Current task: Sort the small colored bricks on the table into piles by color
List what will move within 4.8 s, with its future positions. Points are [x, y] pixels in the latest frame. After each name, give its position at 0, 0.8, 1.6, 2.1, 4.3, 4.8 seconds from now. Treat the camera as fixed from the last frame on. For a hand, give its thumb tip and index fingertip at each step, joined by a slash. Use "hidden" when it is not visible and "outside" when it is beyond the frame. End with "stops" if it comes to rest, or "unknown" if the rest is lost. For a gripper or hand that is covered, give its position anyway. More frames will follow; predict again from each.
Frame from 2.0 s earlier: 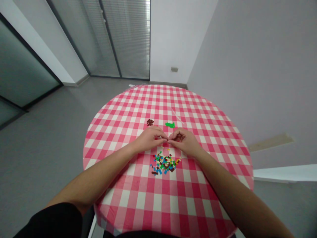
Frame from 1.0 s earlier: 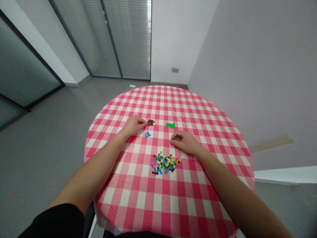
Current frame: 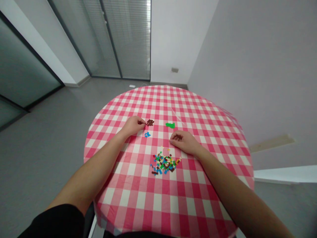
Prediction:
small brown brick: [170, 155] [170, 155] [172, 150] [171, 141] hidden [148, 123]
left hand: [143, 126]/[147, 126] [143, 126]/[148, 125] [140, 119]/[142, 122] [162, 135]/[166, 135] unknown
right hand: [170, 142]/[171, 141] [171, 154]/[169, 156] [173, 151]/[172, 152] [172, 140]/[175, 136] [169, 142]/[170, 142] [169, 143]/[168, 143]

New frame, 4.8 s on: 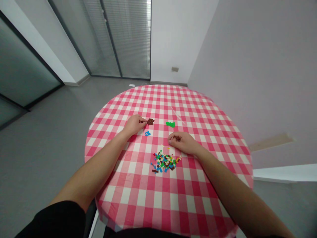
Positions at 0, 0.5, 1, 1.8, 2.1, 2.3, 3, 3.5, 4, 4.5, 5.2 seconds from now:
small green brick: hidden hidden hidden hidden hidden [165, 152] [168, 135] [168, 135] [167, 137] [175, 133] [174, 132]
left hand: [146, 122]/[149, 122] [147, 122]/[148, 125] [147, 121]/[146, 125] [154, 128]/[154, 129] [158, 147]/[163, 150] [159, 150]/[165, 154] [166, 137]/[166, 137] [167, 138]/[165, 137] [166, 137]/[161, 134] [165, 134]/[160, 133] [164, 133]/[160, 132]
right hand: [169, 142]/[168, 142] [171, 153]/[168, 154] [179, 163]/[173, 161] [171, 154]/[163, 155] [173, 156]/[167, 158] [172, 155]/[168, 158] [170, 135]/[167, 135] [170, 137]/[166, 136] [169, 137]/[167, 136] [175, 133]/[175, 135] [176, 133]/[172, 133]

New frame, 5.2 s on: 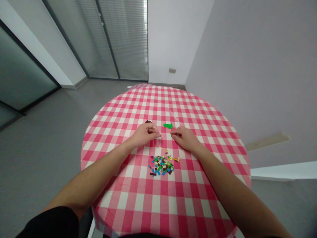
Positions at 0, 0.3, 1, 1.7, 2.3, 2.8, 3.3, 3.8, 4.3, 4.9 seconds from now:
small green brick: [171, 134] [171, 135] [172, 136] [170, 134] [168, 129] stops
small green brick: hidden hidden hidden hidden hidden hidden hidden [165, 158] [170, 137] [173, 133]
left hand: [161, 136]/[157, 134] [161, 135]/[157, 134] [160, 136]/[155, 135] [159, 136]/[155, 135] [158, 136]/[154, 136] [155, 156]/[160, 156] [155, 162]/[159, 162] [155, 163]/[157, 163] stops
right hand: [173, 135]/[169, 135] [173, 136]/[171, 137] [174, 137]/[173, 139] [173, 137]/[169, 138] [171, 135]/[167, 132] [171, 136]/[167, 131] [169, 155]/[164, 156] [169, 159]/[164, 161] [172, 139]/[169, 140] [176, 135]/[172, 133]

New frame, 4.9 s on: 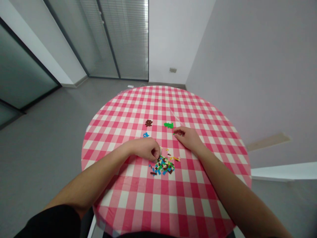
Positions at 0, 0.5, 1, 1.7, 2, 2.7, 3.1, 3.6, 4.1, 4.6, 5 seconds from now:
small green brick: [173, 132] [172, 133] [170, 132] [167, 128] stops
small green brick: hidden hidden hidden hidden hidden hidden hidden [160, 167] [160, 167] [162, 169] [169, 139]
right hand: [176, 135]/[173, 132] [178, 135]/[172, 134] [176, 134]/[171, 134] [174, 134]/[169, 130] [174, 134]/[167, 129] [174, 134]/[168, 130] [172, 162]/[177, 159] [170, 159]/[168, 158] [166, 168]/[158, 168] [167, 169]/[163, 174] [170, 140]/[169, 140]

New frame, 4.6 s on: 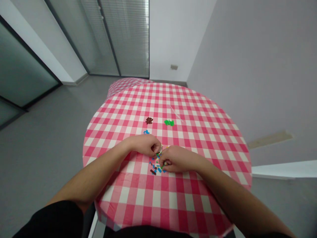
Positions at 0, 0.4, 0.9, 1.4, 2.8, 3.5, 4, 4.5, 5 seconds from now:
small green brick: [162, 166] [169, 136] [172, 129] [172, 131] [173, 126] stops
small green brick: hidden hidden hidden hidden hidden hidden [158, 154] [158, 154] [165, 138]
left hand: [153, 156]/[153, 154] [153, 156]/[153, 154] [153, 156]/[152, 154] [153, 157]/[152, 154] [153, 156]/[152, 154] [153, 157]/[153, 155] [153, 155]/[154, 155] [153, 154]/[154, 157] [163, 138]/[163, 141]
right hand: [167, 166]/[163, 171] [171, 138]/[170, 137] [174, 131]/[171, 131] [174, 133]/[171, 130] [176, 130]/[173, 128] [174, 132]/[171, 130] [171, 141]/[168, 142] [170, 142]/[167, 145] [168, 138]/[166, 138]

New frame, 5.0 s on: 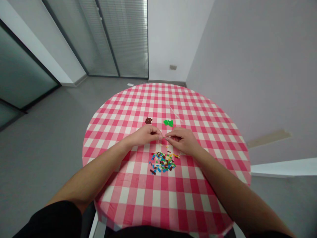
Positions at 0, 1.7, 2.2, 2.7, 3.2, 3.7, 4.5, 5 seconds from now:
small green brick: [164, 138] [171, 128] [169, 126] stops
right hand: [167, 137]/[165, 137] [174, 130]/[171, 130] [174, 131]/[170, 128] [172, 130]/[168, 128] [170, 147]/[167, 148] [171, 155]/[164, 157] [173, 155]/[166, 157] [173, 156]/[167, 160]

